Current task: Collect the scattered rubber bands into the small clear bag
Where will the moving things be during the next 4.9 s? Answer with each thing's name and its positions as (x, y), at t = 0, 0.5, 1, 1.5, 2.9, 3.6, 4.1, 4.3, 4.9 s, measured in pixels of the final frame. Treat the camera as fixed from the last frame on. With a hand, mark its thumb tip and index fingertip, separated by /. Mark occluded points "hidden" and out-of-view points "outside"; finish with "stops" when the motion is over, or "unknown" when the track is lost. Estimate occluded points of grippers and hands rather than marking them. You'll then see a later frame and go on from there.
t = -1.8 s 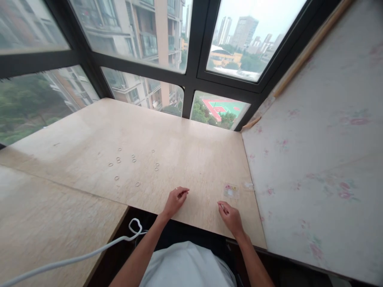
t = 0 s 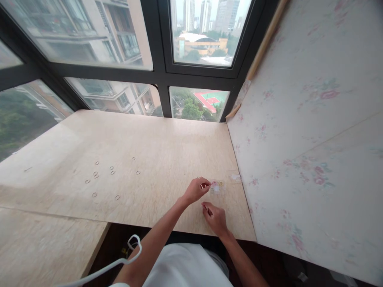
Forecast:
small rubber band: (138, 173) (138, 173) (138, 173) (138, 173) (223, 184) hidden hidden hidden hidden
small rubber band: (113, 172) (113, 172) (113, 172) (113, 172) (113, 172) (113, 172) (113, 172) (111, 174) (121, 175)
left hand: (208, 187)/(211, 187) (201, 187)/(203, 185) (184, 199)/(187, 198) (182, 199)/(182, 201) (183, 198)/(186, 197) (170, 192)/(174, 191) (109, 176)/(109, 171) (111, 175)/(114, 175) (119, 176)/(120, 178)
right hand: (205, 207)/(201, 205) (206, 206)/(202, 204) (178, 189)/(176, 188) (140, 176)/(139, 173) (222, 184)/(222, 184) (203, 208)/(202, 206) stops

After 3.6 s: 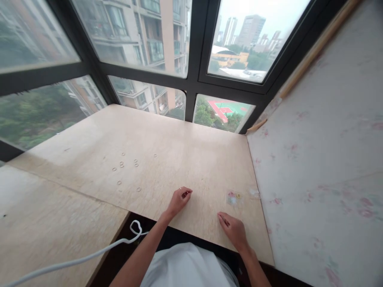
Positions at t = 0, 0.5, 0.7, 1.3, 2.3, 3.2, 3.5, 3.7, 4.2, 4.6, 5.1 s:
small rubber band: (136, 165) (136, 165) (136, 166) (145, 169) (210, 189) hidden hidden hidden hidden hidden hidden
small rubber band: (155, 155) (155, 155) (155, 155) (155, 155) (155, 155) (155, 155) (155, 155) (155, 155) (155, 155) (157, 157) (166, 165)
left hand: (189, 193)/(192, 193) (134, 167)/(134, 162) (135, 166)/(137, 167) (144, 169)/(143, 171) (212, 188)/(209, 187) (207, 189)/(210, 189) (198, 193)/(201, 193) (195, 197)/(197, 199) unknown
right hand: (220, 216)/(218, 214) (220, 216)/(219, 213) (220, 216)/(219, 213) (220, 216)/(218, 213) (222, 215)/(218, 215) (223, 214)/(219, 213) (209, 199)/(205, 200) (180, 179)/(178, 179) (154, 161)/(155, 156) (157, 161)/(160, 159) (167, 168)/(167, 167)

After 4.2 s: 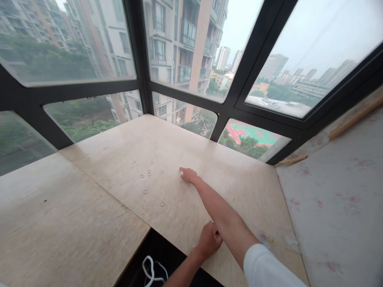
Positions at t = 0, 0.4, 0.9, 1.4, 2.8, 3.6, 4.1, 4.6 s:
small rubber band: (180, 169) (183, 172) (191, 182) (239, 211) hidden hidden hidden hidden
small rubber band: (162, 171) (162, 171) (162, 171) (162, 171) (162, 171) (164, 171) (176, 175) (223, 194)
right hand: (180, 175)/(181, 170) (183, 176)/(185, 174) (192, 186)/(192, 184) (240, 211)/(240, 214) (247, 259)/(242, 254) stops

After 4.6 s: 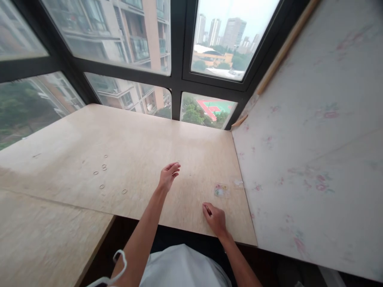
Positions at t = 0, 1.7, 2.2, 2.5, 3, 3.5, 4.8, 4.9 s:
small rubber band: (124, 192) (124, 192) (126, 192) (131, 194) (153, 185) (229, 203) hidden hidden
left hand: (178, 165)/(179, 165) (180, 202)/(184, 201) (180, 203)/(185, 199) unknown
right hand: (205, 207)/(203, 206) (168, 188)/(167, 191) (126, 195)/(124, 192) (132, 194)/(132, 194) (149, 185)/(153, 187) (228, 199)/(230, 201) (213, 206)/(214, 206) (213, 206)/(214, 206)

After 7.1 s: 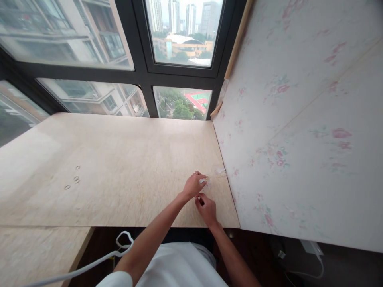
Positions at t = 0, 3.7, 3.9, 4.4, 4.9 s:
small rubber band: (77, 181) (85, 186) (89, 185) (126, 176) (180, 182)
left hand: (206, 181)/(207, 178) (152, 207)/(153, 210) (148, 206)/(152, 206) (147, 204)/(153, 201) (150, 200)/(154, 198)
right hand: (197, 197)/(195, 197) (82, 188)/(87, 184) (89, 187)/(92, 186) (124, 176)/(128, 176) (178, 180)/(180, 183)

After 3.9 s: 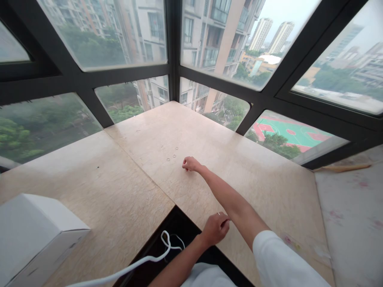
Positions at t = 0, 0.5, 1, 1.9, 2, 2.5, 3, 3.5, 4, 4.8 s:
small rubber band: (183, 166) (221, 181) (291, 231) hidden hidden hidden hidden hidden hidden hidden
small rubber band: (168, 159) (168, 159) (168, 159) (168, 159) (168, 159) (168, 159) (168, 159) (189, 165) (267, 206) hidden
left hand: (227, 223)/(230, 226) (229, 222)/(233, 222) (232, 220)/(234, 221) (231, 216)/(231, 215) (227, 210)/(227, 208) (175, 165)/(173, 160) (168, 159)/(168, 160) (188, 164)/(188, 164) (269, 207)/(266, 205) (271, 219)/(270, 224)
right hand: (183, 167)/(184, 168) (218, 180)/(219, 182) (275, 227)/(272, 229) (303, 267)/(293, 259) (294, 267)/(285, 259) (285, 268)/(278, 271) (277, 264)/(275, 265) (283, 265)/(276, 269) (287, 263)/(279, 269) (287, 263)/(282, 273)

